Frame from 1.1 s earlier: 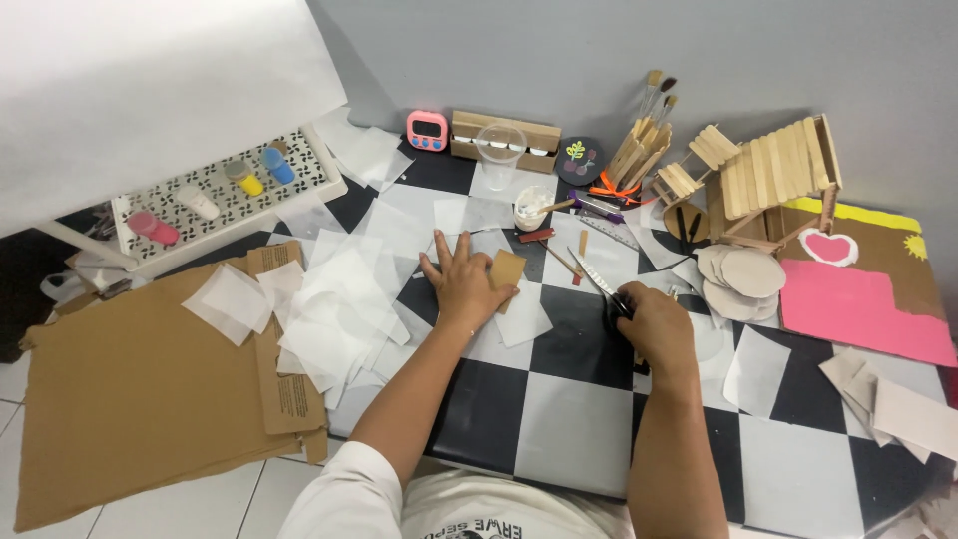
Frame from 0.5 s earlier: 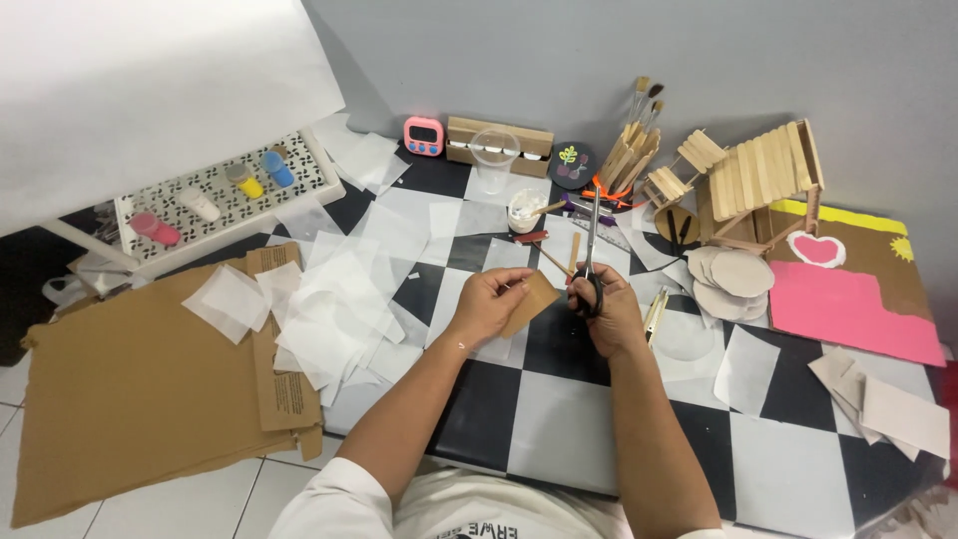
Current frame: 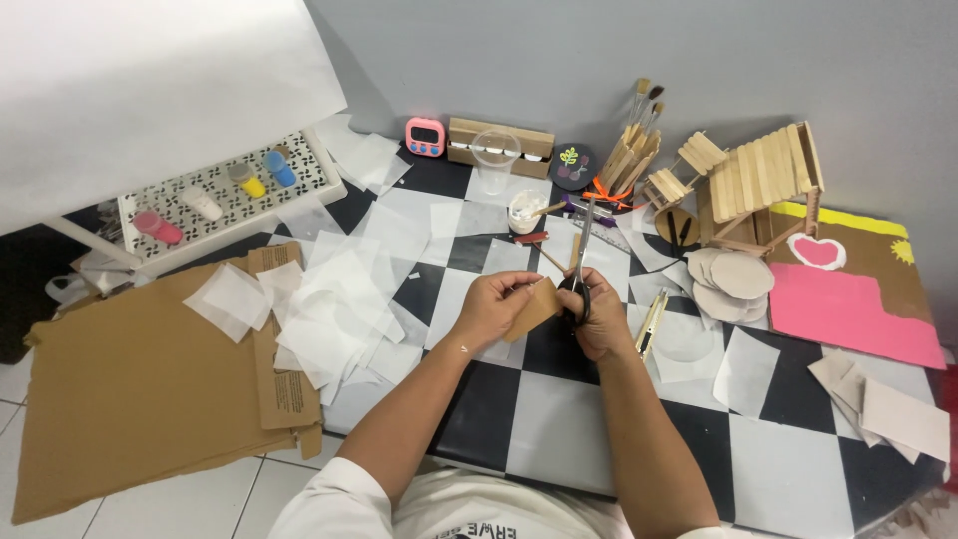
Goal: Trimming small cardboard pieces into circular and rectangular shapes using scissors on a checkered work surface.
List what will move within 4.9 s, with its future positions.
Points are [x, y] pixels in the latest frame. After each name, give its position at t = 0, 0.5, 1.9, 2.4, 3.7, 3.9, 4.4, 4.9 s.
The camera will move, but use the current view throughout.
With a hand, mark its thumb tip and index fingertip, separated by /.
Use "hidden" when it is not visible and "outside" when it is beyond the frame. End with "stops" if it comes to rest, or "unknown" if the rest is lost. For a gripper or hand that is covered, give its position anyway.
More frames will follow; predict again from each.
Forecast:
black-handled scissors: [578, 273] [579, 269] [591, 264] [587, 268] [603, 263] [614, 277] [620, 283] [626, 277]
small cardboard strip with red end: [533, 307] [531, 299] [542, 287] [534, 284] [529, 273] [500, 265] [493, 290] [491, 282]
left hand: [531, 290]/[541, 277] [526, 292]/[536, 278] [541, 289]/[549, 278] [520, 283]/[536, 275] [509, 287]/[513, 277] [484, 280]/[471, 264] [474, 293]/[477, 285] [485, 309]/[473, 267]
right hand: [555, 292]/[566, 275] [545, 294]/[568, 272] [566, 275]/[580, 264] [558, 285]/[572, 274] [590, 291]/[609, 269] [616, 303]/[625, 265] [625, 317]/[633, 270] [628, 291]/[644, 279]

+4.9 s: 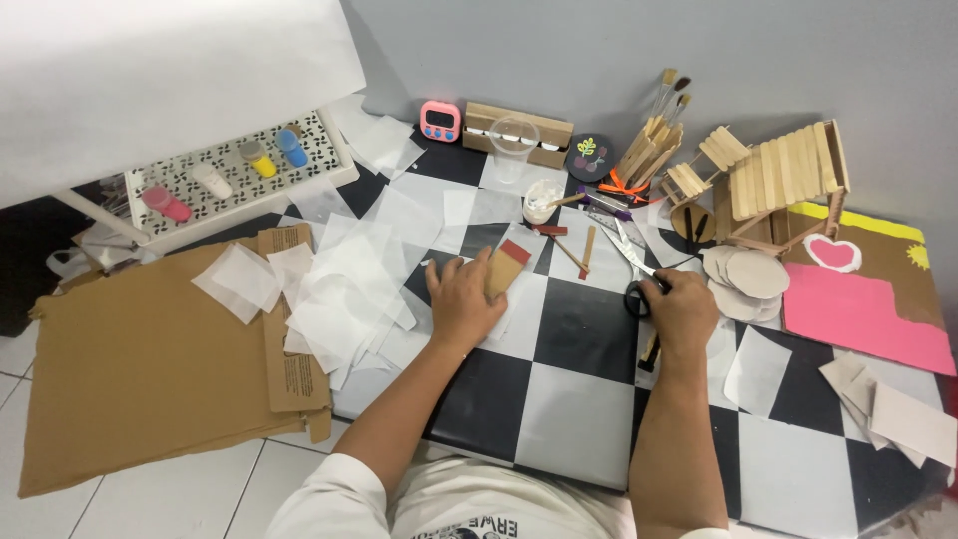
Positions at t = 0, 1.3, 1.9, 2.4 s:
small cardboard strip with red end: [504, 269] [523, 284] stops
translucent paper sheet: [506, 281] [490, 241] stops
left hand: [498, 296]/[487, 253] [508, 304]/[515, 288] [512, 307]/[513, 291] [506, 300]/[504, 297]
right hand: [642, 283]/[658, 272] [540, 304]/[532, 287] [549, 299]/[547, 284] [546, 293]/[553, 295]

